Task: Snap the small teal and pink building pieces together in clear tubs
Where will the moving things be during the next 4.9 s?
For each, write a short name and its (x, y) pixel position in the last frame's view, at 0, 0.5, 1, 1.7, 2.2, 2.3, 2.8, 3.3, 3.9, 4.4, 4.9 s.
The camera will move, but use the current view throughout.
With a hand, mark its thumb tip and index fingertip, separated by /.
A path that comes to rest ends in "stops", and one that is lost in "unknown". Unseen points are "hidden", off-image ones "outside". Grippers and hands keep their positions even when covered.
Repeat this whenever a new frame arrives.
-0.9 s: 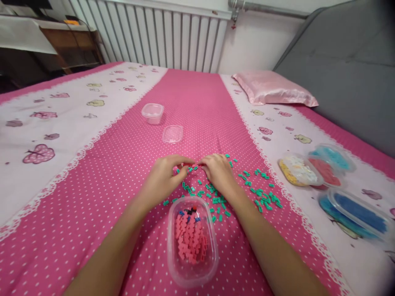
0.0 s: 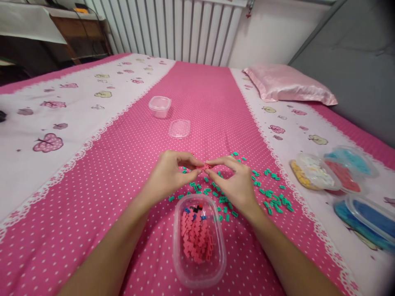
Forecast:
strip of joined pink pieces: (206, 167) (206, 169) (202, 200) (189, 234) hidden hidden hidden hidden hidden hidden hidden
left hand: (200, 173)/(205, 169) (201, 173)/(207, 170) (188, 162)/(190, 157) (187, 163)/(191, 157) (184, 157)/(187, 155) (184, 158)/(187, 154) (183, 157)/(185, 154) (196, 162)/(195, 161) (187, 155)/(189, 155) (204, 165)/(203, 164) (207, 168)/(207, 168)
right hand: (206, 169)/(206, 167) (208, 169)/(207, 169) (206, 194)/(203, 192) (193, 237)/(197, 245) (197, 235)/(202, 242) (198, 231)/(202, 241) (198, 233)/(200, 238) (220, 167)/(221, 172) (200, 164)/(196, 164) (210, 163)/(206, 164) (209, 166)/(205, 161)

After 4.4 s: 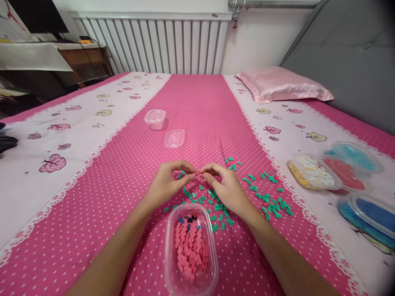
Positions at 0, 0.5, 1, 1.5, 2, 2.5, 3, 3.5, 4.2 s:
strip of joined pink pieces: (197, 174) (198, 178) (198, 178) (199, 175) (201, 178) (207, 170) (206, 173) (198, 175) (197, 176)
left hand: (197, 175)/(196, 174) (199, 178)/(199, 177) (202, 180)/(196, 178) (199, 176)/(197, 174) (205, 181)/(194, 182) (192, 169)/(188, 154) (184, 168)/(187, 169) (190, 171)/(192, 170) (195, 172)/(197, 175)
right hand: (202, 172)/(199, 173) (200, 175)/(197, 171) (200, 174)/(196, 176) (198, 176)/(197, 175) (202, 175)/(199, 176) (206, 170)/(206, 168) (205, 175)/(206, 173) (200, 178)/(197, 174) (201, 179)/(198, 175)

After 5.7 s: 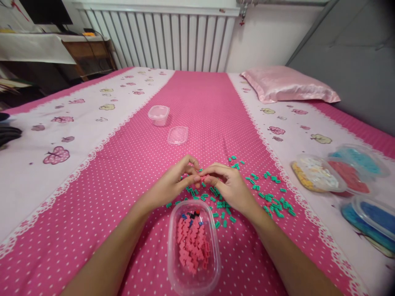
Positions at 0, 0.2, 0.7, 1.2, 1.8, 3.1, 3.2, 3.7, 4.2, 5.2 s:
strip of joined pink pieces: (204, 178) (204, 175) (201, 175) (202, 176) (205, 169) (203, 171) (203, 171) (204, 171) (202, 169) (199, 220)
left hand: (201, 176)/(199, 173) (205, 180)/(201, 175) (203, 178)/(201, 177) (202, 178)/(199, 176) (188, 165)/(189, 168) (203, 173)/(199, 173) (202, 173)/(199, 174) (205, 173)/(201, 173) (205, 174)/(200, 167) (200, 226)/(209, 226)
right hand: (201, 177)/(197, 176) (202, 173)/(199, 172) (200, 176)/(202, 174) (200, 176)/(206, 176) (207, 170)/(202, 168) (201, 172)/(205, 171) (202, 172)/(206, 171) (201, 174)/(208, 172) (202, 172)/(207, 169) (246, 161)/(241, 154)

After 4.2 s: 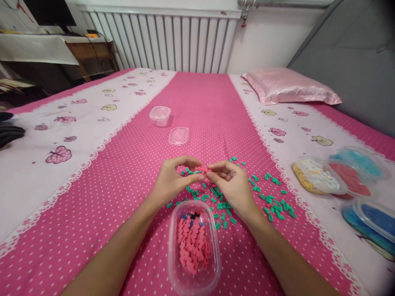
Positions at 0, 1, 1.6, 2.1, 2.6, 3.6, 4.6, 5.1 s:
strip of joined pink pieces: (203, 169) (199, 220) hidden hidden hidden hidden hidden hidden
strip of joined pink pieces: hidden hidden hidden hidden (211, 181) (212, 183) (215, 182) (244, 163)
left hand: (205, 175)/(201, 167) (200, 226)/(209, 227) (202, 181)/(205, 183) (219, 191)/(220, 190) (209, 179)/(210, 183) (213, 186)/(214, 178) (212, 189)/(209, 173) (178, 171)/(178, 172)
right hand: (203, 173)/(207, 170) (246, 162)/(242, 155) (256, 173)/(258, 174) (223, 182)/(218, 183) (223, 181)/(218, 183) (216, 184)/(217, 184) (220, 180)/(225, 176) (244, 165)/(240, 161)

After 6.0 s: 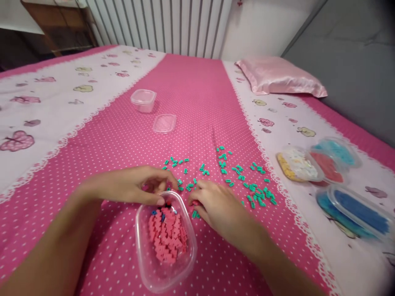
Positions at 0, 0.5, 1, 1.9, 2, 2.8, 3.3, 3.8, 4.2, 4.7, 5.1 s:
strip of joined pink pieces: (231, 175) (197, 188) (194, 184) (189, 178) (189, 179) (188, 182) (177, 168) (186, 173) (179, 172) (189, 174) (189, 177)
left hand: (168, 203)/(176, 196) (188, 189)/(189, 180) (192, 191)/(190, 189) (188, 179)/(189, 175) (187, 181)/(186, 178) (186, 184)/(186, 182) (176, 170)/(184, 168) (181, 175)/(187, 172) (183, 174)/(187, 172) (191, 179)/(195, 172) (189, 182)/(196, 175)
right hand: (199, 204)/(193, 212) (196, 189)/(193, 193) (192, 190)/(193, 175) (191, 184)/(192, 169) (191, 184)/(192, 171) (189, 185)/(197, 175) (270, 172)/(264, 171) (255, 195)/(250, 192) (257, 192)/(254, 195) (196, 179)/(195, 177) (196, 181)/(199, 173)

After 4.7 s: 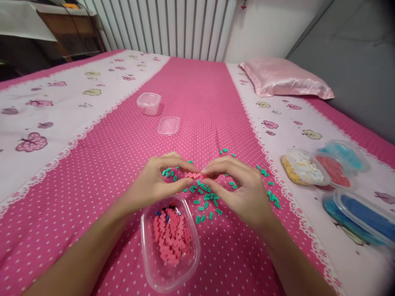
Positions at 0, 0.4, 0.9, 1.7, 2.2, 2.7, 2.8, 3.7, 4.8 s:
strip of joined pink pieces: (193, 176) (194, 179) (194, 182) (180, 181) (180, 181) (181, 185) (180, 184) (186, 187) hidden
left hand: (195, 181)/(199, 174) (193, 183)/(200, 177) (196, 188)/(201, 182) (184, 188)/(187, 184) (181, 185)/(183, 184) (183, 192)/(184, 187) (181, 189)/(181, 185) (192, 195)/(190, 186) (160, 222)/(172, 218)
right hand: (200, 180)/(199, 179) (200, 182)/(203, 175) (200, 181)/(209, 179) (249, 190)/(244, 194) (257, 199)/(257, 199) (189, 196)/(192, 192) (187, 195)/(192, 190) (196, 187)/(197, 189) (314, 241)/(303, 228)

